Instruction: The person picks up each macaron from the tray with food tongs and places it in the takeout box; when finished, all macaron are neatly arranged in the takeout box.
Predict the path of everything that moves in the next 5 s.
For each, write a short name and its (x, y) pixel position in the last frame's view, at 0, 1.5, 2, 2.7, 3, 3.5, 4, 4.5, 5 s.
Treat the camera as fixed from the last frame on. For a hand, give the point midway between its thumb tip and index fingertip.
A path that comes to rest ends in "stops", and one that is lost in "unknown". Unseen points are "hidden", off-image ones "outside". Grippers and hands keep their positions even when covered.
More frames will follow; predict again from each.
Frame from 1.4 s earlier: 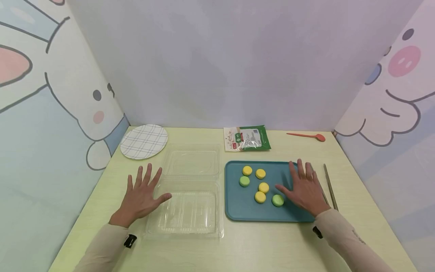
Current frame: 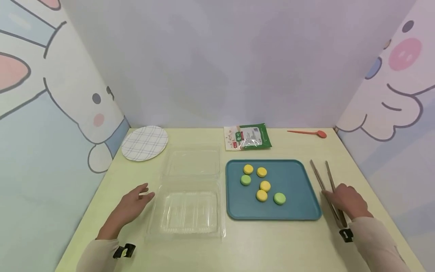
metal food tongs: (330, 192) (307, 180) (294, 180) (285, 181) (285, 181) (282, 180) (266, 177) (250, 179) (236, 187)
yellow macaron: (262, 172) (262, 172) (262, 172) (262, 172) (262, 172) (258, 169) (241, 168) (226, 173) (210, 187)
left hand: (148, 190) (153, 201) stops
right hand: (334, 197) (320, 195) (310, 195) (301, 195) (301, 195) (300, 193) (284, 190) (268, 191) (252, 196)

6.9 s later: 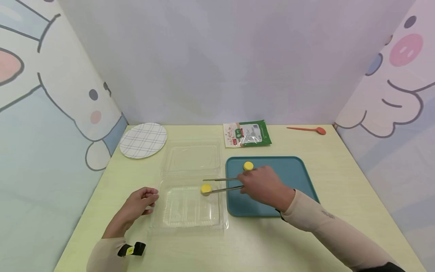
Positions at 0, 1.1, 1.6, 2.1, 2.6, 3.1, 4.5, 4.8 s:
metal food tongs: (232, 184) (259, 179) (279, 180) (280, 178) (279, 177) (277, 176) (268, 173) (264, 172)
yellow macaron: (248, 166) (248, 166) (248, 166) (248, 166) (248, 166) (248, 166) (240, 163) (236, 162)
right hand: (244, 192) (275, 189) (294, 191) (295, 191) (290, 188) (288, 187) (284, 185) (282, 184)

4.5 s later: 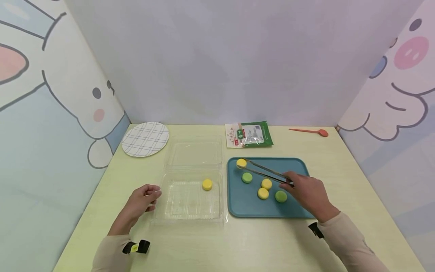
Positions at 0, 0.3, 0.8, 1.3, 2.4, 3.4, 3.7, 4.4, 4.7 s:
metal food tongs: (269, 174) (265, 173) (255, 177) (244, 185) (232, 197) (232, 197) (231, 192) (248, 181) (259, 181)
yellow macaron: (241, 163) (237, 163) (227, 168) (215, 182) (205, 203) stops
right hand: (285, 186) (284, 186) (276, 188) (265, 195) (248, 205) (249, 204) (248, 199) (265, 192) (274, 192)

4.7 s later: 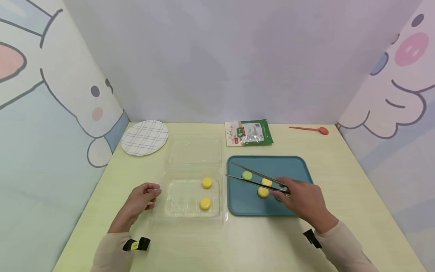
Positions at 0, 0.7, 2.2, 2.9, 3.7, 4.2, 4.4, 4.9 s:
metal food tongs: (259, 180) (269, 181) (271, 183) (262, 178) (244, 178) (235, 180) (233, 180) (226, 182)
green macaron: (247, 176) (247, 176) (246, 175) (235, 168) (216, 171) (209, 175) (207, 176) (200, 179)
right hand: (274, 190) (286, 194) (287, 194) (278, 188) (259, 188) (252, 190) (249, 190) (241, 191)

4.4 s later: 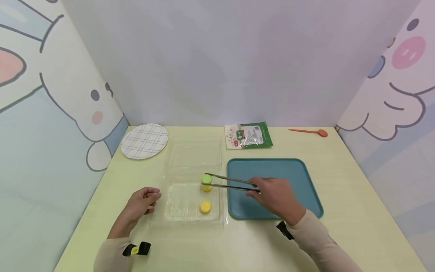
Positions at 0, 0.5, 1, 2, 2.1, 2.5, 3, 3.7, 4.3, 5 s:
metal food tongs: (233, 184) (226, 185) (221, 187) (220, 186) (220, 186) (223, 186) (229, 187) (246, 187) (263, 186) (279, 194)
green macaron: (207, 179) (200, 182) (194, 185) stops
right hand: (249, 193) (241, 194) (232, 194) (231, 194) (231, 195) (236, 195) (245, 195) (261, 198) (279, 199) (296, 210)

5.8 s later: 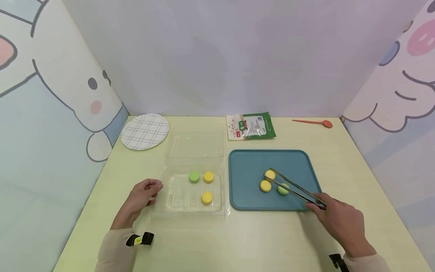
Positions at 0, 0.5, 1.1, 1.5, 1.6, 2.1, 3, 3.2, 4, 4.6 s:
metal food tongs: (296, 189) (296, 186) (291, 182) (285, 177) (283, 177) (274, 173) (251, 172) (248, 175) (232, 187) (224, 193)
yellow macaron: (270, 175) (271, 172) (266, 168) (258, 163) (257, 162) (246, 160) (222, 163) (220, 165) (204, 182) (197, 192)
right hand: (312, 206) (311, 201) (309, 198) (301, 192) (300, 192) (290, 187) (268, 184) (264, 185) (249, 196) (238, 201)

